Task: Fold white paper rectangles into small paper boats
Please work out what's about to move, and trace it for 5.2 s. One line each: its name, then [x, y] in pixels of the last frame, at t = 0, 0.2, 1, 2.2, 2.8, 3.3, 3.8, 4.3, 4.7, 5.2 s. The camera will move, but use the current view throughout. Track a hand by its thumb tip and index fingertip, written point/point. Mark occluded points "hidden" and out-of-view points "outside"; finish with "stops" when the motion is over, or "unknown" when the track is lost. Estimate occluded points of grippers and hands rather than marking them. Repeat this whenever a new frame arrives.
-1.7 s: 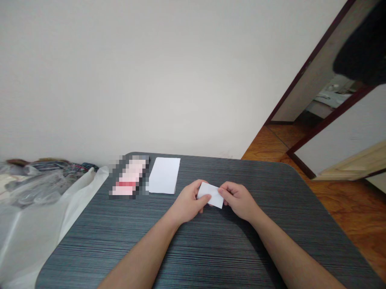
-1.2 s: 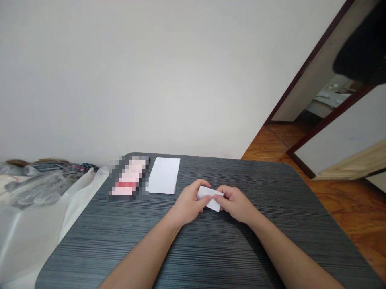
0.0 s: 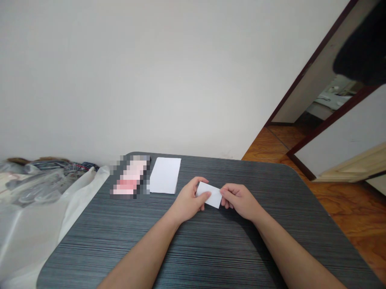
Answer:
left hand: [210, 194]/[209, 184] [209, 193]/[207, 182] [212, 192]/[215, 195] [211, 192]/[212, 195] [210, 193]/[211, 196] [211, 194]/[212, 196] [211, 194]/[211, 195] [212, 195]/[212, 198] stops
right hand: [221, 191]/[224, 203] [221, 189]/[221, 201] [222, 191]/[223, 200] [220, 196]/[210, 196] [220, 191]/[220, 202] stops

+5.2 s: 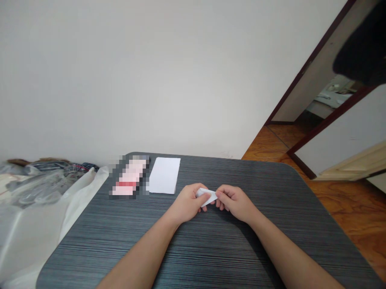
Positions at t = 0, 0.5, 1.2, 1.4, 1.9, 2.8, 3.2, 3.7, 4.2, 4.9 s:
left hand: [212, 195]/[212, 198] [212, 195]/[212, 196] [210, 192]/[212, 196] [210, 191]/[211, 199] [207, 189]/[209, 199] [204, 185]/[207, 195] [203, 185]/[206, 194] [206, 190]/[208, 187] [208, 191]/[212, 192] [211, 195]/[212, 195]
right hand: [216, 193]/[218, 202] [217, 193]/[218, 203] [217, 194]/[218, 204] [217, 194]/[217, 203] [217, 193]/[219, 203] [219, 190]/[221, 201] [220, 189]/[222, 200] [220, 190]/[223, 200] [217, 194]/[213, 189] [218, 192]/[219, 195]

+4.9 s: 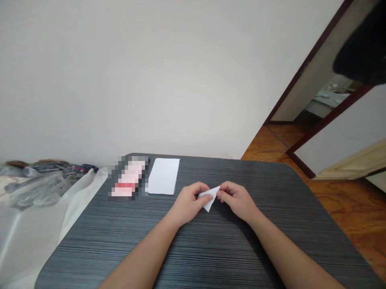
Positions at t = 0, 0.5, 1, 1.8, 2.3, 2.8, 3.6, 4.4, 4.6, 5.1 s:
folded white paper: [209, 197] [214, 201] [212, 201] [215, 207] [211, 197] [211, 194] [212, 195] [208, 194] stops
left hand: [212, 196]/[212, 195] [213, 198]/[213, 197] [210, 198]/[209, 201] [211, 202]/[209, 209] [209, 194]/[210, 198] stops
right hand: [218, 193]/[219, 195] [217, 192]/[221, 196] [215, 195]/[214, 198] [216, 193]/[214, 198] [217, 195]/[219, 205] [220, 192]/[222, 203] [220, 193]/[222, 203] [218, 203]/[215, 188] [218, 207]/[215, 196] [218, 201]/[217, 204]

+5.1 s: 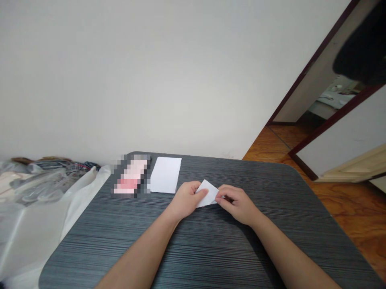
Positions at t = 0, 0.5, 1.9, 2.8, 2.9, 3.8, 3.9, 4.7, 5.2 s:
left hand: [208, 190]/[208, 196] [208, 193]/[208, 197] [210, 191]/[213, 193] [207, 189]/[210, 191] [207, 188]/[210, 190] [208, 191]/[207, 185] stops
right hand: [218, 200]/[217, 203] [220, 198]/[217, 201] [222, 190]/[221, 184] [220, 191]/[217, 196] [220, 191]/[218, 196] [219, 192]/[219, 199] [219, 192]/[219, 199] [215, 196]/[217, 202] [217, 195]/[219, 201]

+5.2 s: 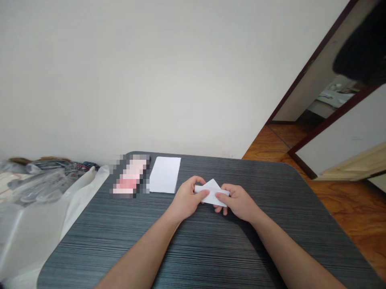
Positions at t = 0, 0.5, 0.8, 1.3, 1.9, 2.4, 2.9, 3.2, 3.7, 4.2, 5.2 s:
folded white paper: [213, 193] [214, 192] [213, 191] [212, 188] [210, 186] [210, 188] [214, 198] [213, 195] [216, 196] [212, 197] [208, 191]
left hand: [209, 192]/[206, 185] [206, 188]/[205, 184] [206, 187]/[205, 184] [202, 183]/[203, 180] [199, 180]/[200, 178] [202, 184]/[200, 177] [207, 191]/[207, 182] [208, 189]/[212, 190] [207, 188]/[207, 190] [209, 192]/[211, 192] [206, 187]/[206, 187]
right hand: [217, 194]/[219, 201] [218, 193]/[220, 200] [218, 192]/[219, 198] [222, 188]/[222, 194] [222, 186]/[224, 194] [223, 187]/[222, 197] [221, 194]/[216, 192] [222, 190]/[217, 190] [219, 191]/[216, 182] [218, 193]/[215, 190] [224, 197]/[214, 200]

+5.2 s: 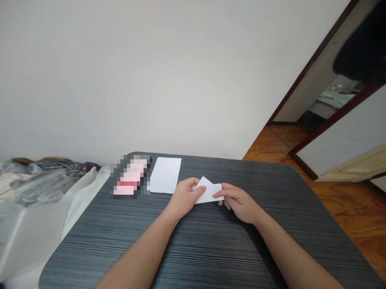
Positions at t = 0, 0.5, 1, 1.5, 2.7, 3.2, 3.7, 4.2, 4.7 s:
folded white paper: [208, 191] [209, 193] [209, 193] [209, 191] [211, 181] [211, 181] [211, 181] [212, 182] [210, 184]
left hand: [206, 187]/[206, 187] [208, 190]/[208, 190] [207, 190]/[207, 191] [207, 189]/[209, 189] [210, 195]/[207, 182] [204, 186]/[206, 190] [203, 183]/[203, 181] [204, 184]/[203, 179] [206, 186]/[207, 185]
right hand: [224, 197]/[214, 200] [223, 197]/[212, 195] [220, 202]/[210, 198] [222, 196]/[217, 194] [226, 186]/[226, 191] [226, 187]/[226, 192] [226, 186]/[226, 188] [225, 186]/[223, 180] [223, 188]/[220, 183]

